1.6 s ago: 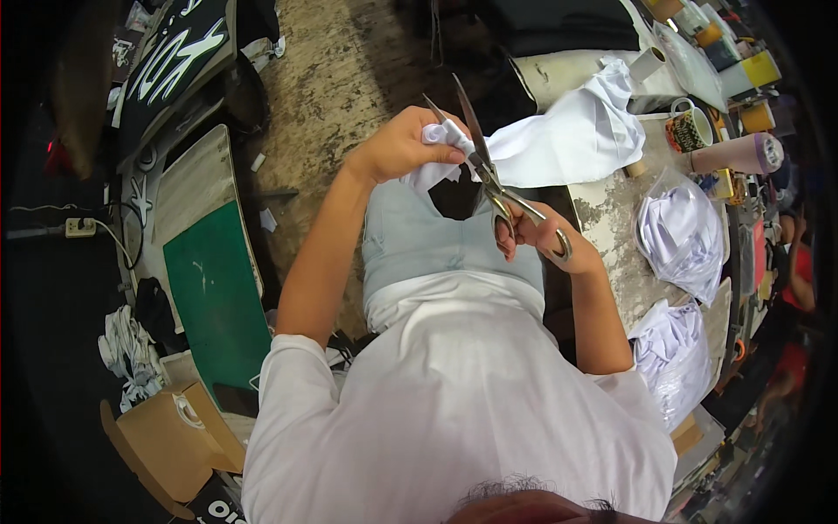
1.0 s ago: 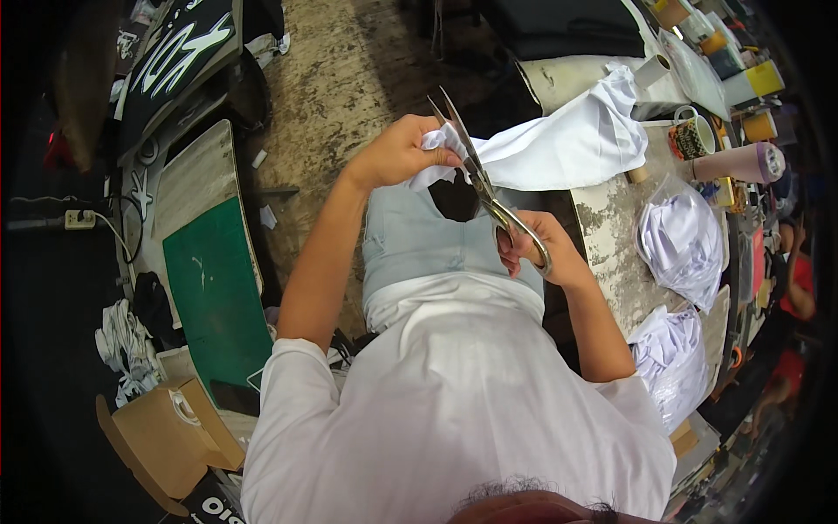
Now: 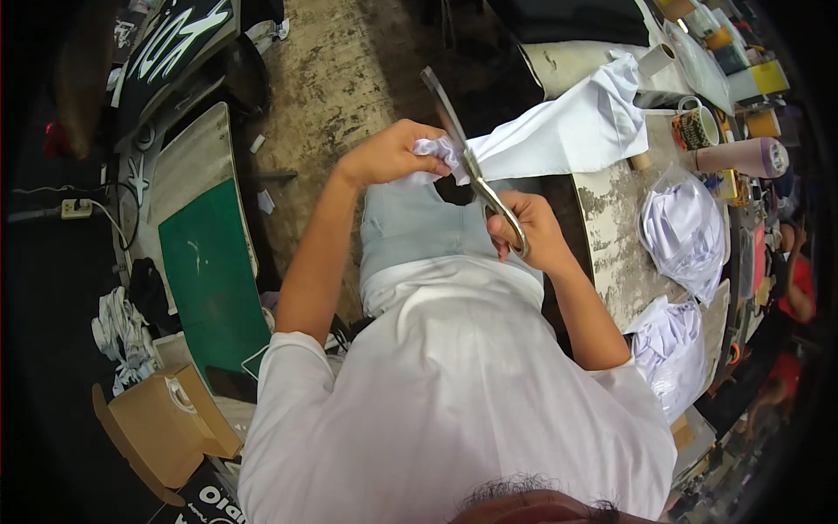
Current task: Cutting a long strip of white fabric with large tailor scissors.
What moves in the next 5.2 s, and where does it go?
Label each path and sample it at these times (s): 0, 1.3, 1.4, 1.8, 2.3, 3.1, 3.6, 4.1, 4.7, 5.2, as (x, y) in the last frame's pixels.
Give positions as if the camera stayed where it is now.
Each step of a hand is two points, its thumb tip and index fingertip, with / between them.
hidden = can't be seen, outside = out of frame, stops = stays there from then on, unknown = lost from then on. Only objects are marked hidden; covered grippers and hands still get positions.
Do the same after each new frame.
large metal tailor scissors: (474, 173) (493, 96) (494, 104) (489, 107) (527, 107) (646, 90) (611, 43) (654, 53) (692, 95) (595, 124)
long white fabric strip: (570, 131) (590, 115) (590, 115) (590, 115) (590, 115) (548, 133) (541, 146) (552, 140) (518, 117) (507, 159)
left hand: (439, 170)/(449, 162) (671, 218)/(677, 205) (690, 227)/(693, 215) (695, 252)/(698, 237) (532, 209)/(550, 186) (463, 135)/(475, 124) (473, 150)/(477, 127) (481, 164)/(487, 151) (346, 108)/(369, 96) (410, 134)/(424, 122)
right hand: (482, 219)/(493, 229) (503, 146)/(503, 129) (504, 150)/(506, 134) (501, 152)/(500, 133) (519, 153)/(523, 144) (631, 119)/(636, 117) (612, 78)/(617, 68) (655, 66)/(659, 61) (681, 102)/(688, 102) (600, 143)/(604, 126)

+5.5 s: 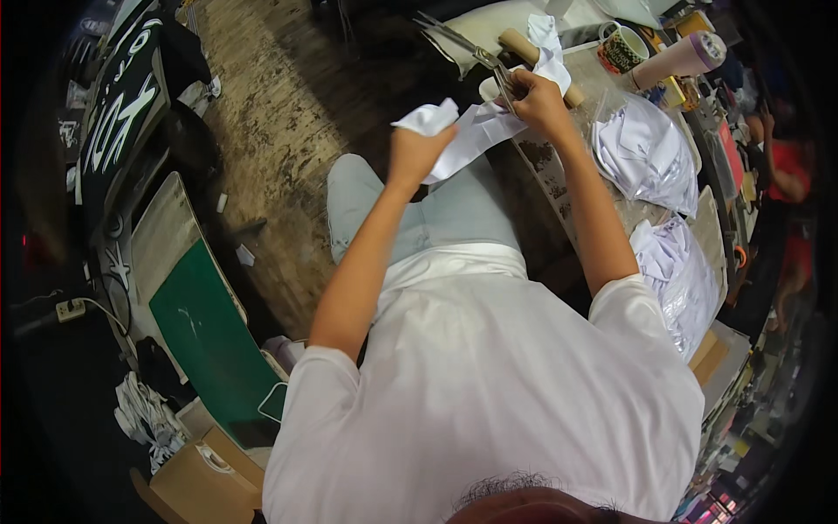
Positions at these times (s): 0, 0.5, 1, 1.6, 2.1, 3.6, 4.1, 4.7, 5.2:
large metal tailor scissors: (487, 60) (500, 63) (506, 42) (435, 36) (339, 70) (303, 147) (301, 146) (323, 170) (346, 152)
long white fabric strip: (478, 128) (480, 131) (479, 124) (404, 121) (431, 149) (485, 110) (486, 110) (488, 108) (481, 109)
left hand: (458, 125)/(442, 116) (459, 118)/(451, 121) (445, 119)/(437, 129) (271, 98)/(291, 110) (338, 146)/(333, 140) (316, 170)/(337, 159) (342, 171)/(365, 164) (341, 172)/(365, 165) (357, 162)/(372, 165)
right hand: (501, 96)/(508, 80) (499, 97)/(512, 88) (509, 81)/(522, 73) (437, 70)/(431, 64) (352, 118)/(361, 111) (370, 160)/(351, 134) (368, 156)/(349, 135) (387, 173)/(369, 154) (387, 183)/(380, 170)

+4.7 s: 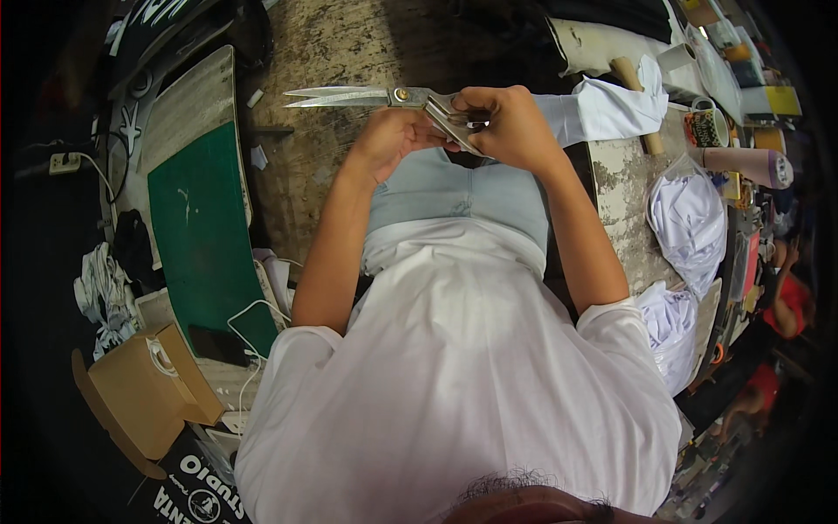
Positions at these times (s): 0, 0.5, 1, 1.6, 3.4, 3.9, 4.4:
large metal tailor scissors: (406, 98) (440, 91) (460, 74) (457, 5) (640, 74) (770, 202) (740, 220)
long white fabric strip: (574, 115) (566, 114) (578, 113) (521, 117) hidden hidden outside
brown cardboard tube: (636, 98) (636, 98) (636, 98) (636, 98) (639, 83) (704, 168) (729, 218)
left hand: (423, 108)/(448, 112) (443, 106)/(455, 116) (455, 134)/(460, 138) (431, 79)/(428, 69) unknown
right hand: (470, 130)/(460, 104) (468, 140)/(466, 124) (465, 131)/(461, 105) (452, 51)/(471, 38) (639, 105)/(648, 101) (772, 208)/(777, 210) (732, 237)/(735, 239)

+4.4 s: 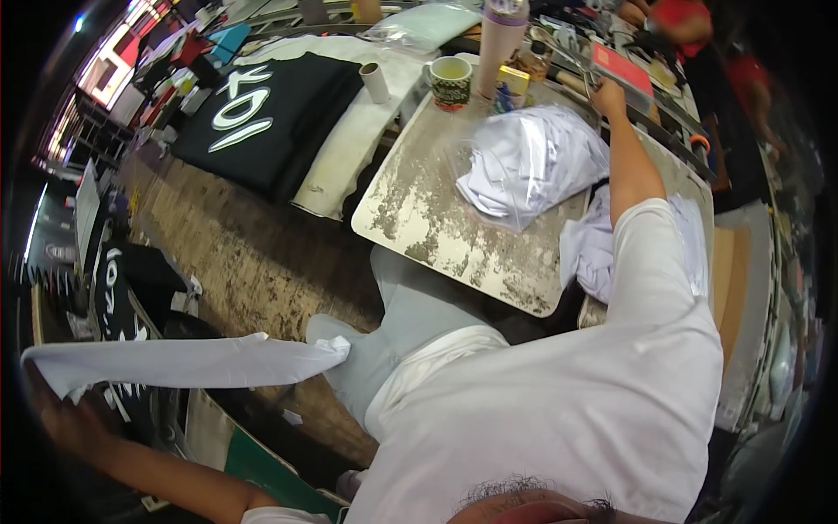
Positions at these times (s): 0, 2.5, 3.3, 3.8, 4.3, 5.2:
large metal tailor scissors: (580, 68) hidden (394, 195) stops
long white fabric strip: (183, 363) (193, 310) (331, 314) (400, 290) (386, 315) (327, 337)
right hand: (593, 87)/(597, 83) (422, 179)/(418, 174) (608, 168)/(602, 159) (632, 211)/(630, 199) (335, 309)/(319, 278) (351, 322)/(349, 309)

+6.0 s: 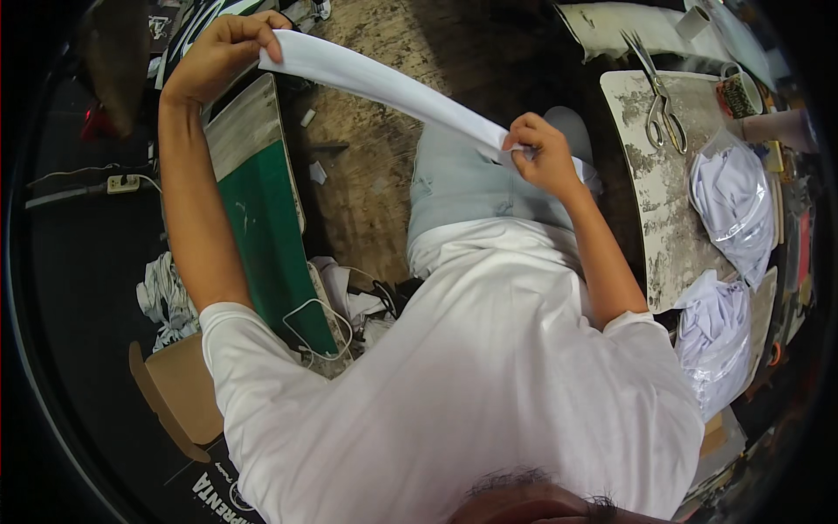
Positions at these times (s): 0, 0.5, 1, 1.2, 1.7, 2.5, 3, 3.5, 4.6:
long white fabric strip: (452, 118) (459, 121) (470, 153) (480, 135) (477, 106) (486, 159) (501, 144) (472, 138) (585, 106)
left hand: (268, 53)/(270, 58) (317, 50)/(318, 40) (376, 66)/(384, 51) (379, 90)/(385, 73) (320, 114)/(316, 91) (376, 166)/(370, 147) (381, 139)/(375, 113) (296, 134)/(291, 100) (459, 130)/(451, 114)
right hand: (519, 148)/(510, 142) (474, 82)/(471, 70) (452, 143)/(439, 124) (493, 165)/(485, 146) (589, 150)/(570, 119) (659, 143)/(666, 127) (658, 112)/(666, 96) (543, 174)/(529, 146) (695, 110)/(696, 93)

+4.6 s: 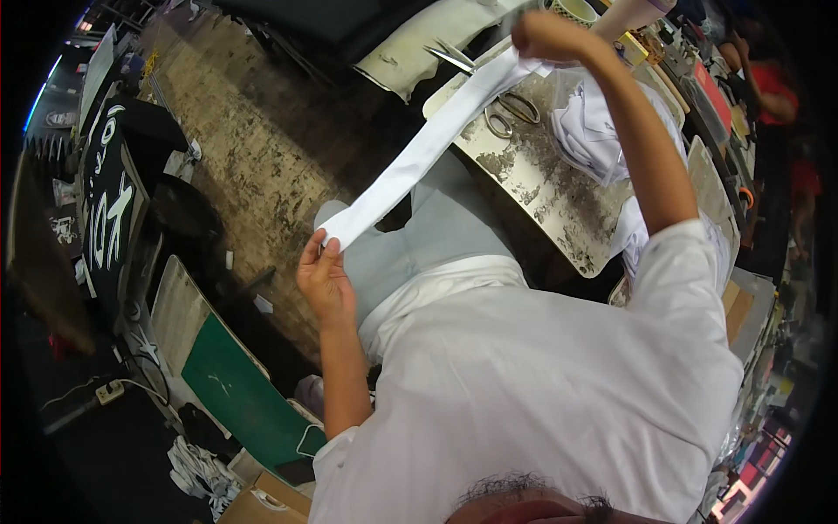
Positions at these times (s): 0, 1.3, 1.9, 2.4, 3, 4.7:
large metal tailor scissors: (495, 98) (439, 288) (394, 258) (395, 251) (393, 253) (390, 237)
long white fabric strip: (429, 144) (430, 155) (426, 157) (433, 148) (448, 133) (451, 134)
left hand: (334, 237)/(321, 225) (329, 248)/(318, 235) (338, 262)/(322, 249) (347, 253)/(326, 226) (381, 221)/(392, 182) (392, 206)/(393, 190)
right hand: (539, 68)/(534, 49) (502, 299)/(488, 306) (440, 258)/(441, 287) (437, 260)/(449, 277) (451, 273)/(462, 281) (436, 260)/(455, 267)

